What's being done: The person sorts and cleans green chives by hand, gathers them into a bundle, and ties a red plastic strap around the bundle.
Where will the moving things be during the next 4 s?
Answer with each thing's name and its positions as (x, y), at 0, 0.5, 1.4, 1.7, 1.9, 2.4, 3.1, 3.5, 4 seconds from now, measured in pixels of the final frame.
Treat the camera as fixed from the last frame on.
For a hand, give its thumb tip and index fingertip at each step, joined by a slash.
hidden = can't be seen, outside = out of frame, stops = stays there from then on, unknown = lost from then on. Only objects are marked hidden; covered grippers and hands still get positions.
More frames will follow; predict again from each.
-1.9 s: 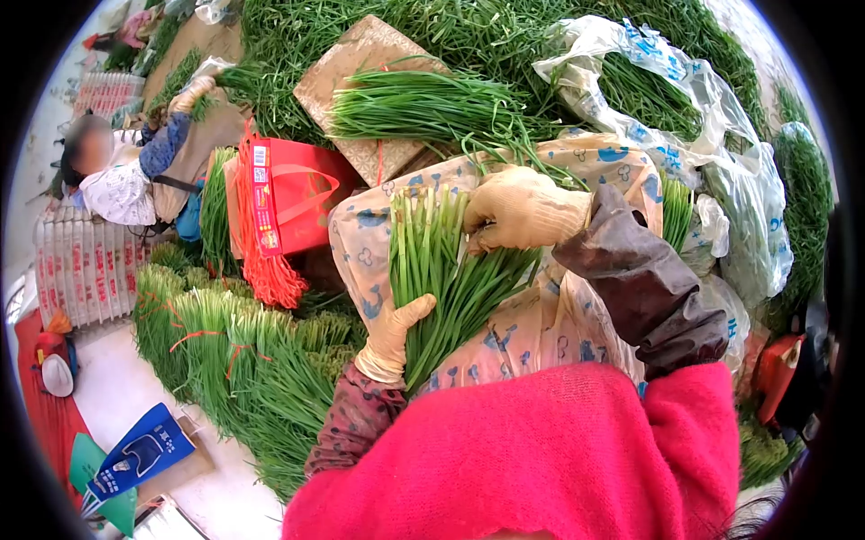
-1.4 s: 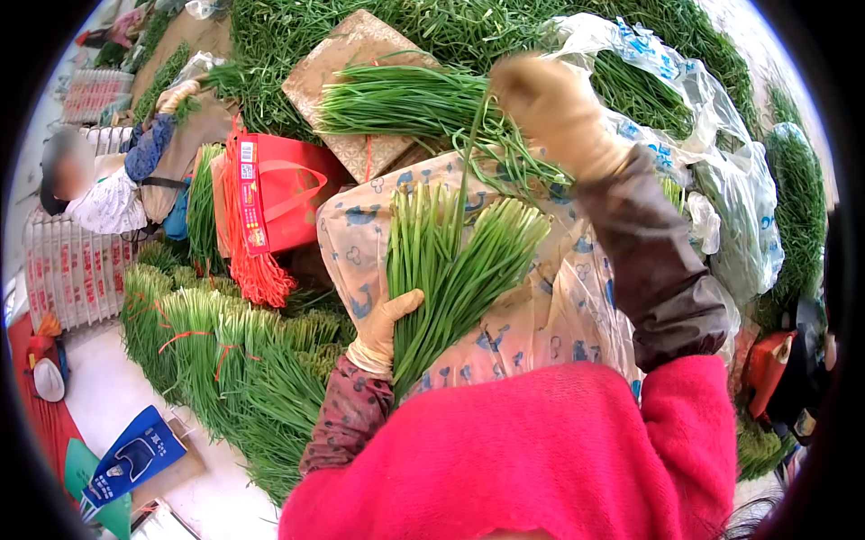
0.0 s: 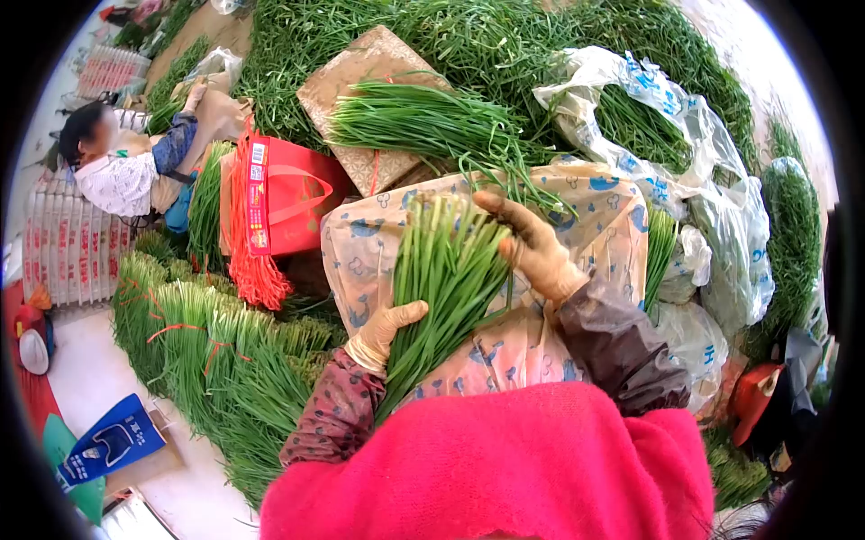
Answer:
bunch of green chives: (439, 290) (456, 295) outside outside (479, 244) (472, 315) (402, 265) (214, 221) (326, 50)
left hand: (419, 304)/(433, 283) (458, 319)/(462, 293) (388, 289)/(345, 234) (354, 284)/(312, 190) (287, 289)/(301, 84) (427, 212)/(480, 205) (366, 219)/(393, 189) (148, 169)/(151, 128) (271, 5)/outside
right hand: (498, 244)/(487, 200) (445, 249)/(435, 208) unknown

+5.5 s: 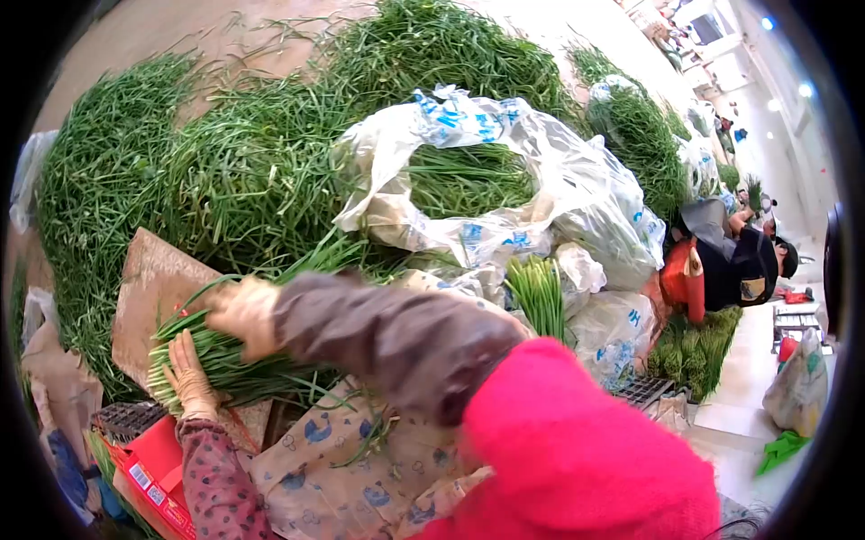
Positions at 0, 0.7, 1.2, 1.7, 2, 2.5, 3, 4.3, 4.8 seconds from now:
bunch of green chives: hidden hidden hidden (459, 157) (463, 154) (475, 162) (516, 198) (129, 537) (168, 488)
left hand: (228, 398)/(180, 332) (198, 352)/(177, 334) (184, 331)/(191, 331) (183, 335)/(189, 329) (186, 337)/(184, 329) (226, 399)/(177, 334) (226, 413)/(189, 329) outside/(204, 529) (195, 479)/(177, 446)
right hand: (255, 345)/(223, 313) (486, 176)/(492, 162) (479, 178)/(483, 164) (485, 151)/(487, 135) (487, 179)/(487, 174) (515, 190)/(512, 177) (557, 245)/(552, 222) outside (194, 520)/(155, 490)

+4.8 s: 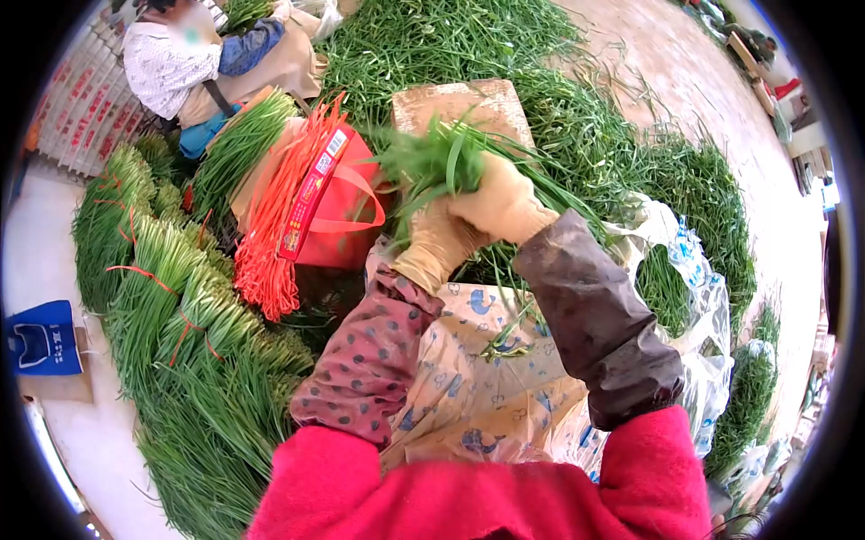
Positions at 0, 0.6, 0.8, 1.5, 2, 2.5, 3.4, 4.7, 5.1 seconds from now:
bunch of green chives: (439, 169) (603, 262) (609, 376) (565, 347) (521, 416) (482, 421) (450, 385) (477, 419) (447, 397)
left hand: (472, 195)/(464, 173) (565, 384)/(581, 332) (540, 344)/(587, 321) (533, 418)/(531, 397) (479, 479)/(496, 423) (441, 459)/(457, 398) (428, 451)/(432, 418) (422, 481)/(444, 443) (404, 467)/(425, 459)
right hand: (445, 198)/(445, 155) (591, 254)/(589, 240) (613, 375)/(604, 365) (584, 348)/(552, 312) (634, 309)/(627, 299) (526, 412)/(523, 355) (617, 314)/(622, 304) (544, 397)/(554, 327) (601, 321)/(593, 305)

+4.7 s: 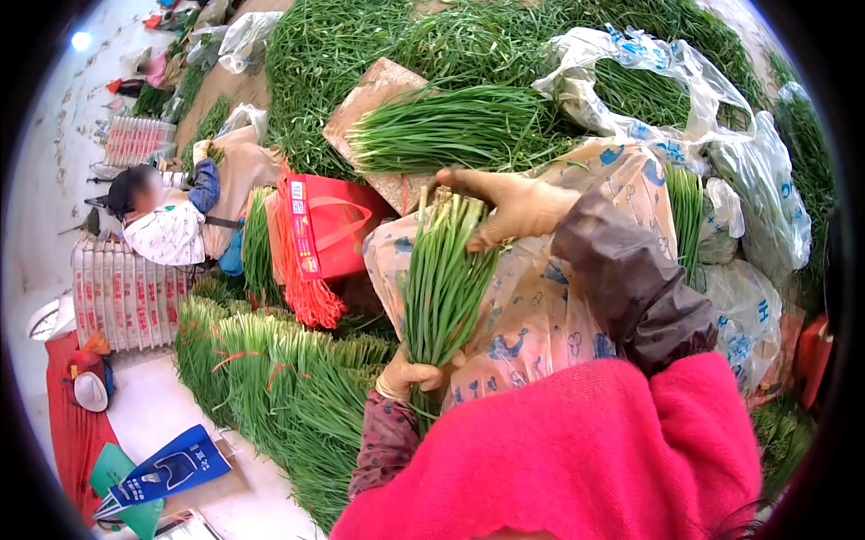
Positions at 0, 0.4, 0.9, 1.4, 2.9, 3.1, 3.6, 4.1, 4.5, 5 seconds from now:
bunch of green chives: (439, 290) (427, 291) (442, 286) (373, 276) (488, 271) (489, 279) (490, 288) (476, 285) stops
left hand: (435, 372)/(453, 335) (421, 368)/(448, 358) (428, 363)/(459, 326) (384, 356)/(393, 300) (476, 356)/(457, 297) (458, 369)/(449, 309) (475, 334)/(479, 271) (492, 330)/(489, 288) (490, 321)/(480, 290) (495, 320)/(480, 290)
right hand: (473, 237)/(446, 182) (501, 148)/(491, 144) (437, 190)/(432, 174) (482, 184)/(476, 174) (496, 180)/(452, 194) (500, 167)/(447, 199) (482, 168)/(434, 211) (518, 256)/(512, 231) (550, 143)/(556, 135) (480, 257)/(470, 235)

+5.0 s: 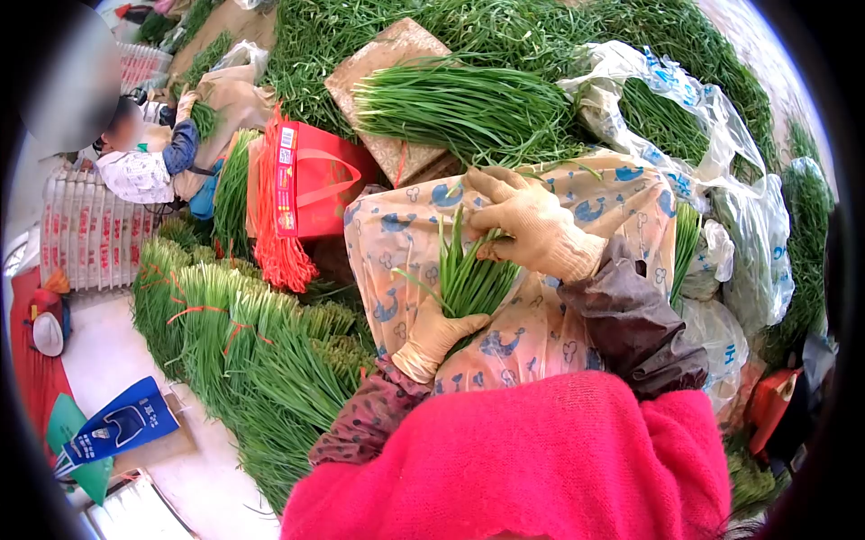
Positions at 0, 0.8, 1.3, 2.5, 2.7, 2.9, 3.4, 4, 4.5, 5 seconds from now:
bunch of green chives: (470, 283) (481, 286) (484, 288) (494, 225) outside outside (432, 174) (414, 157) (438, 76) (580, 40)
left hand: (487, 318)/(474, 282) (475, 298)/(474, 291) (474, 298)/(472, 287) (446, 266)/(459, 268) (465, 302)/(459, 282) (439, 288)/(433, 219) (417, 133)/(462, 77) (366, 159)/(367, 119) (387, 116)/(395, 89) (394, 129)/(400, 90)
right hand: (488, 249)/(482, 224) (608, 89)/(599, 89) (483, 209)/(480, 190) (542, 89)/(538, 78) unknown

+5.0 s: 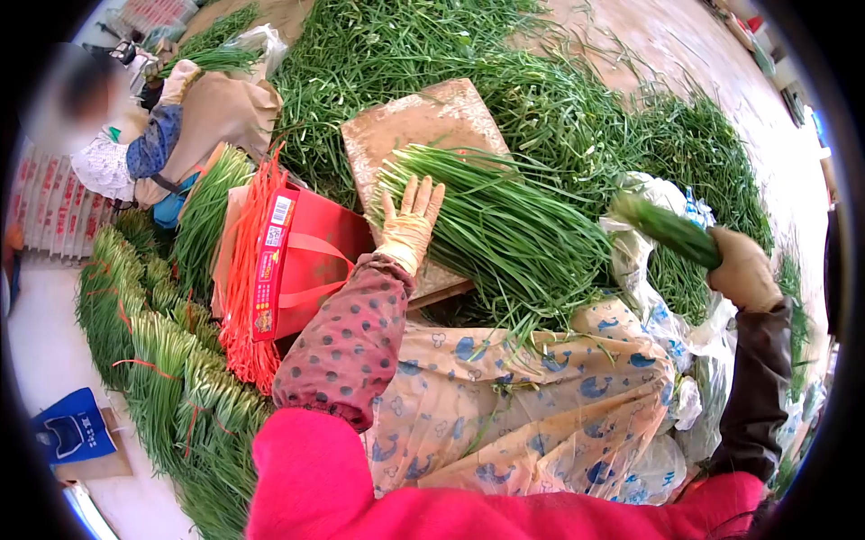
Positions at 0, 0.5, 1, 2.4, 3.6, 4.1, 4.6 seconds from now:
bunch of green chives: (676, 234) (463, 180) hidden hidden hidden hidden hidden
large bundle of cleaned chives: (487, 223) (487, 223) (487, 223) (462, 224) stops
red plastic strap: (415, 279) (415, 279) (415, 279) (461, 158) (446, 165) stops
left hand: (416, 229)/(440, 185) (415, 237)/(442, 203) (426, 207)/(447, 181) (431, 213)/(442, 184) (390, 254)/(412, 243) (404, 282)/(413, 277) (411, 226)/(415, 228)
right hand: (712, 273)/(705, 241) (481, 206)/(483, 173) (476, 204)/(481, 193) (455, 164)/(474, 170) (450, 164)/(458, 158) stops

